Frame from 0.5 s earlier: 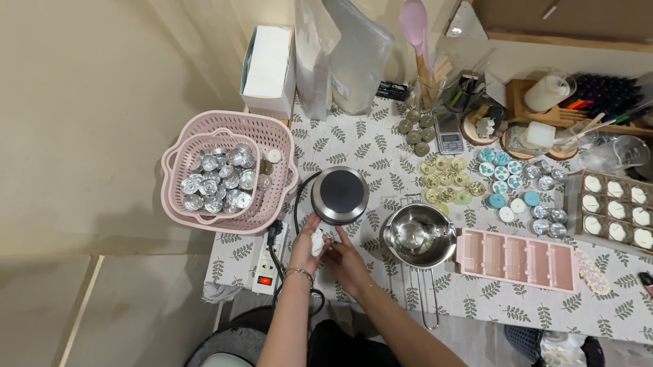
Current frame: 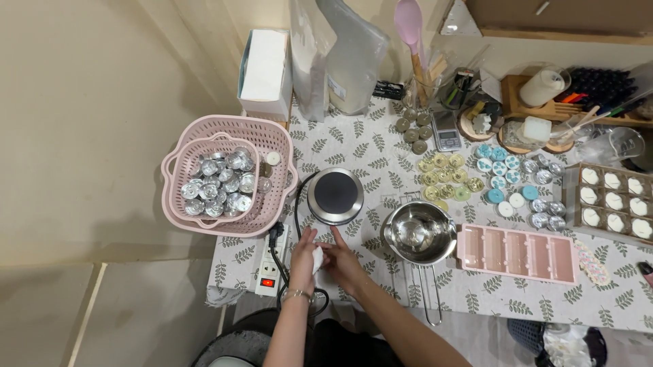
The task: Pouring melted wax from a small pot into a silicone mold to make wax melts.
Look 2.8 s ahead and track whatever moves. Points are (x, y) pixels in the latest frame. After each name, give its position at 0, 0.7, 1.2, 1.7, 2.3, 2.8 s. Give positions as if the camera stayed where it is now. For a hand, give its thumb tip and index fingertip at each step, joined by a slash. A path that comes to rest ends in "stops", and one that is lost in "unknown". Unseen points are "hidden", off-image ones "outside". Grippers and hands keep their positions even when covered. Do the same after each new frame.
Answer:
pink silicone mold: (517, 255) (517, 255) (490, 266) (496, 266) (503, 270) (508, 272)
crumpled white tissue: (317, 258) (404, 332) (444, 299) (447, 298) (451, 296) (455, 300)
left hand: (313, 246)/(310, 228) (406, 301)/(408, 295) (440, 282)/(428, 266) (446, 281)/(431, 262) (445, 280)/(433, 262) (450, 283)/(438, 263)
right hand: (330, 248)/(334, 228) (542, 302)/(539, 296) (562, 281)/(550, 276) (556, 280)/(549, 273) (562, 285)/(555, 277) (565, 285)/(560, 276)

